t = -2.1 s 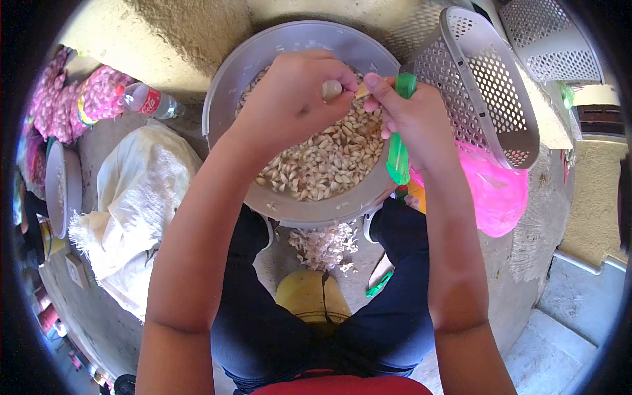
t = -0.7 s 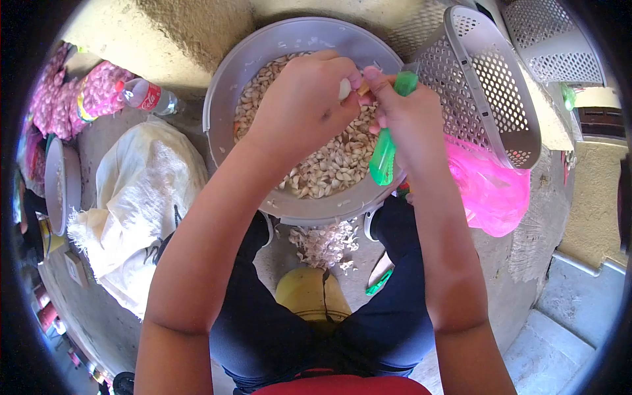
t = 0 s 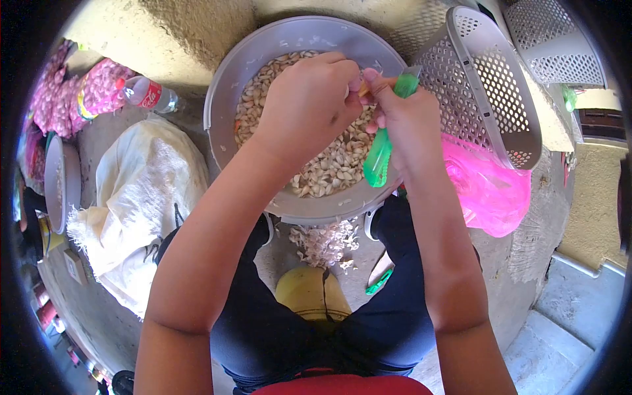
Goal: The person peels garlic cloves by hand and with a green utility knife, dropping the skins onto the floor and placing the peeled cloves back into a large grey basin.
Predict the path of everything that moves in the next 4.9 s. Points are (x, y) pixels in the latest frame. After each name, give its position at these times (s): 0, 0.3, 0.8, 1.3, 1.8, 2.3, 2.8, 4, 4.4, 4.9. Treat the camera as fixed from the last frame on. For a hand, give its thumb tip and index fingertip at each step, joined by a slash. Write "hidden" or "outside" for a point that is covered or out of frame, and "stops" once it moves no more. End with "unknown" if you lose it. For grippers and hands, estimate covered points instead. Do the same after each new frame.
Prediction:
green utility knife: (389, 128) (387, 129) (389, 132) (389, 137) (395, 138) (396, 137) (396, 140) (396, 133) (396, 133) (400, 123)
garlic clove: (363, 91) (362, 93) (363, 97) (362, 96) (362, 96) (361, 95) (360, 101) (361, 107) (362, 107) (360, 83)
handful of garlic cloves: hidden hidden hidden hidden hidden (316, 66) (321, 77) (326, 81) (330, 88) (325, 77)
left hand: (351, 102)/(347, 93) (355, 98)/(344, 86) (346, 92)/(336, 88) (332, 69)/(329, 70) (359, 89)/(357, 79) (343, 76)/(337, 72) (356, 93)/(352, 89) (343, 98)/(345, 87) (350, 102)/(351, 89) (352, 86)/(344, 78)
right hand: (366, 74)/(365, 93) (362, 74)/(363, 94) (362, 78)/(354, 88) (358, 87)/(350, 98) (367, 88)/(359, 98) (365, 93)/(368, 108) (366, 98)/(364, 110) (364, 97)/(362, 106) (367, 97)/(362, 103) (361, 89)/(367, 88)

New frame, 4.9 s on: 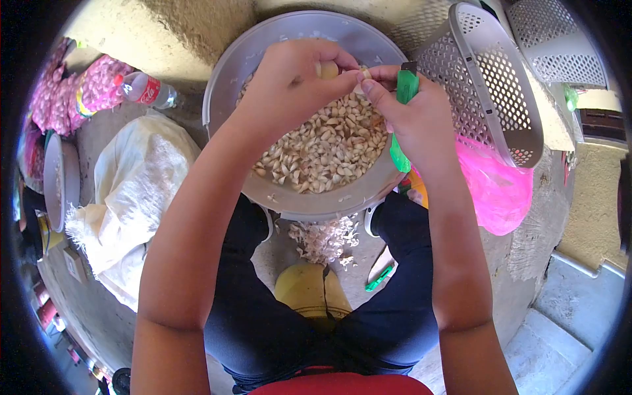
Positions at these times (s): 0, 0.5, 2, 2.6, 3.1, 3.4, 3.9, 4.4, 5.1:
green utility knife: (403, 118) (392, 95) (396, 124) (397, 121) (392, 129) (386, 130) (385, 130) (390, 131) (411, 127)
garlic clove: (362, 77) (356, 79) (377, 63) (373, 64) (365, 76) (365, 81) (364, 84) (363, 82) (381, 74)
handful of garlic cloves: (327, 70) (325, 70) (311, 78) (322, 75) (331, 74) hidden hidden hidden hidden
piece of garlic skin: hidden hidden hidden hidden hidden hidden (349, 65) (336, 55) (336, 45)
left hand: (355, 80)/(346, 71) (348, 85)/(334, 79) (340, 50)/(346, 67) (336, 44)/(338, 62) (348, 88)/(342, 88) (348, 94)/(340, 90) (334, 70)/(325, 76) (321, 56)/(319, 63) (334, 54)/(329, 59)
right hand: (363, 83)/(369, 82) (358, 91)/(364, 81) (389, 62)/(381, 61) (381, 69)/(378, 62) (367, 72)/(363, 74) (360, 78)/(357, 80) (364, 78)/(352, 75) (366, 85)/(358, 77) (389, 78)/(382, 67)

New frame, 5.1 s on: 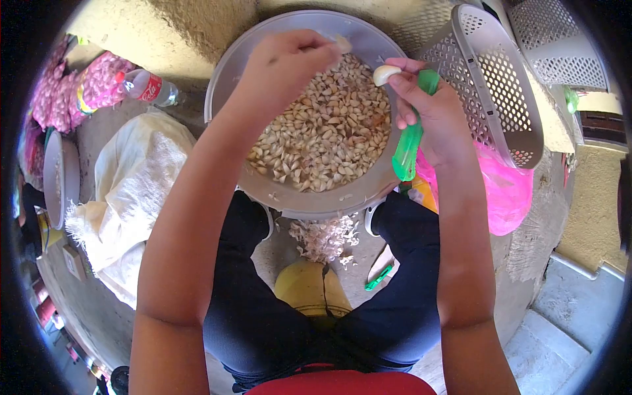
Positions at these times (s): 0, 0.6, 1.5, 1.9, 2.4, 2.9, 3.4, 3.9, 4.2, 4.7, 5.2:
green utility knife: (414, 126) (412, 104) (410, 125) (435, 126) (435, 129) (415, 117) (339, 220) (355, 172) (398, 147) (412, 118) (423, 113)
garlic clove: (385, 74) (367, 89) (375, 80) (402, 77) hidden hidden hidden hidden hidden hidden hidden
garlic clove: hidden hidden hidden hidden hidden hidden (321, 76) (349, 79) (358, 91) (378, 67) (376, 69)
handful of garlic cloves: hidden (331, 71) (329, 77) (330, 84) (327, 95) (324, 108) (299, 87) (304, 95) (324, 82) (323, 90) (322, 99)
piece of garlic skin: (342, 44) (358, 63) hidden hidden (371, 98) (371, 93) hidden hidden hidden hidden hidden
left hand: (339, 54)/(334, 58) (366, 90)/(353, 85) (354, 83)/(345, 86) (354, 94)/(342, 101) (377, 87)/(369, 98) (365, 86)/(373, 105) (314, 65)/(340, 74) (347, 79)/(356, 67) (362, 77)/(361, 71) (376, 82)/(369, 84) (369, 65)/(371, 79)
right hand: (393, 78)/(386, 68) (376, 93)/(377, 82) (385, 82)/(381, 75) (413, 81)/(410, 72) (399, 100)/(399, 76) (380, 95)/(384, 93) (343, 233)/(344, 228) (345, 185)/(347, 179) (371, 106)/(365, 92) (387, 75)/(384, 61) (391, 79)/(389, 65)

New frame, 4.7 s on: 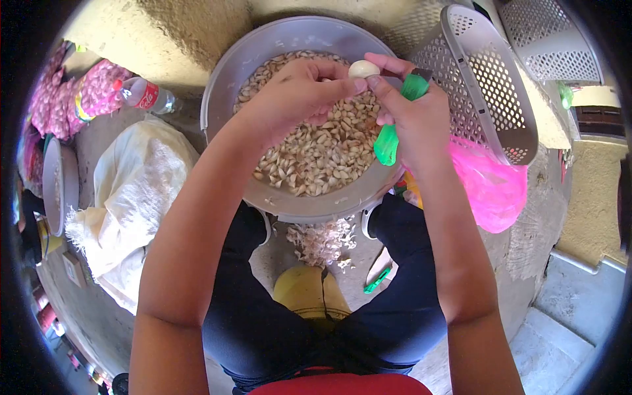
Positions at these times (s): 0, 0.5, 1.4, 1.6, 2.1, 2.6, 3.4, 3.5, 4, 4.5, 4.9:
green utility knife: (398, 118) (409, 113) (416, 92) (411, 91) (390, 99) (392, 221) (387, 135) (389, 135) (397, 127) (400, 121) (400, 122)
garlic clove: (363, 70) (361, 72) (360, 73) (360, 71) (344, 52) (337, 53) (361, 83) (362, 81) (364, 83) (360, 94) (357, 97)
handful of garlic cloves: (311, 95) (309, 103) (327, 75) (326, 76) (307, 94) (303, 88) (324, 79) (321, 76) (321, 79) stops
left hand: (362, 85)/(355, 87) (353, 69)/(356, 82) (364, 78)/(358, 77) (362, 75)/(358, 78) (337, 52)/(342, 59) (327, 45)/(346, 63) (352, 94)/(346, 76) (352, 91)/(347, 77) (353, 99)/(351, 79) (358, 101)/(346, 91) (350, 96)/(342, 92)
right hand: (372, 77)/(370, 64) (376, 81)/(374, 68) (379, 85)/(385, 75) (377, 86)/(381, 78) (355, 106)/(361, 100) (336, 258)/(339, 248) (367, 89)/(358, 76) (371, 88)/(362, 74) (368, 96)/(367, 76) (365, 103)/(367, 74) (364, 105)/(365, 75)

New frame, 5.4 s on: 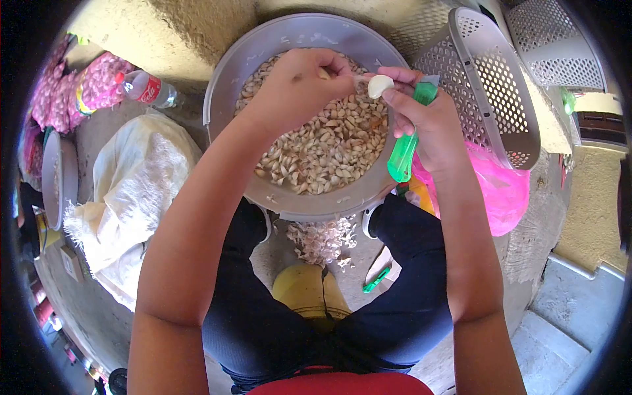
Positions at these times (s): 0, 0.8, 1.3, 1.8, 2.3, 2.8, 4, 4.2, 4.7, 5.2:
green utility knife: (410, 133) (409, 137) (411, 138) (441, 132) (421, 144) (400, 138) (414, 205) (413, 208) (427, 155) (415, 164)
garlic clove: (379, 86) (376, 94) (383, 92) (423, 74) hidden hidden hidden hidden hidden hidden
garlic clove: hidden hidden hidden hidden hidden hidden (380, 132) (379, 148) (376, 121) (389, 103)
left hand: (352, 81)/(345, 85) (365, 82)/(361, 88) (367, 73)/(361, 80) (370, 83)/(360, 88) (375, 87)/(370, 89) (365, 99)/(345, 92) (381, 143)/(381, 122) (380, 164)/(379, 137) (373, 138)/(368, 124) (373, 115)/(363, 107)
right hand: (389, 92)/(381, 75) (386, 100)/(374, 82) (393, 98)/(378, 78) (438, 78)/(425, 68) (396, 88)/(378, 95) (375, 94)/(368, 91) (404, 153)/(392, 130) (399, 158)/(390, 135) (389, 130)/(385, 112) (407, 109)/(397, 96)

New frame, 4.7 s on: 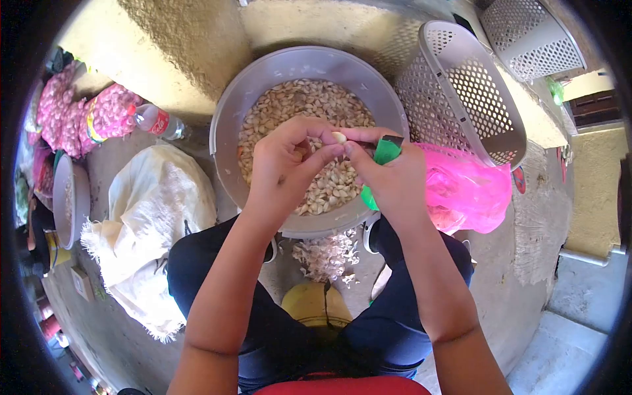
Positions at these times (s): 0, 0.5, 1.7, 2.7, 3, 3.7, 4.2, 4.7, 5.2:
green utility knife: (383, 160) (376, 169) (373, 181) (433, 173) (445, 162) (371, 188) (386, 246) (372, 156) (398, 231)
garlic clove: (338, 138) (349, 123) (346, 135) (405, 132) hidden hidden hidden hidden hidden
left hand: (337, 152)/(332, 141) (334, 134)/(328, 129) (333, 152)/(330, 140) (329, 139)/(329, 142) (331, 131)/(348, 130) (301, 121)/(319, 126) (310, 126)/(320, 117) (313, 129)/(325, 130) (309, 123)/(314, 118)
right hand: (348, 144)/(345, 130) (362, 125)/(357, 116) (352, 136)/(344, 128) (418, 131)/(411, 126) (446, 110)/(433, 103) (334, 180)/(337, 180) (325, 265)/(325, 254) (346, 153)/(347, 142) (349, 259)/(347, 252)

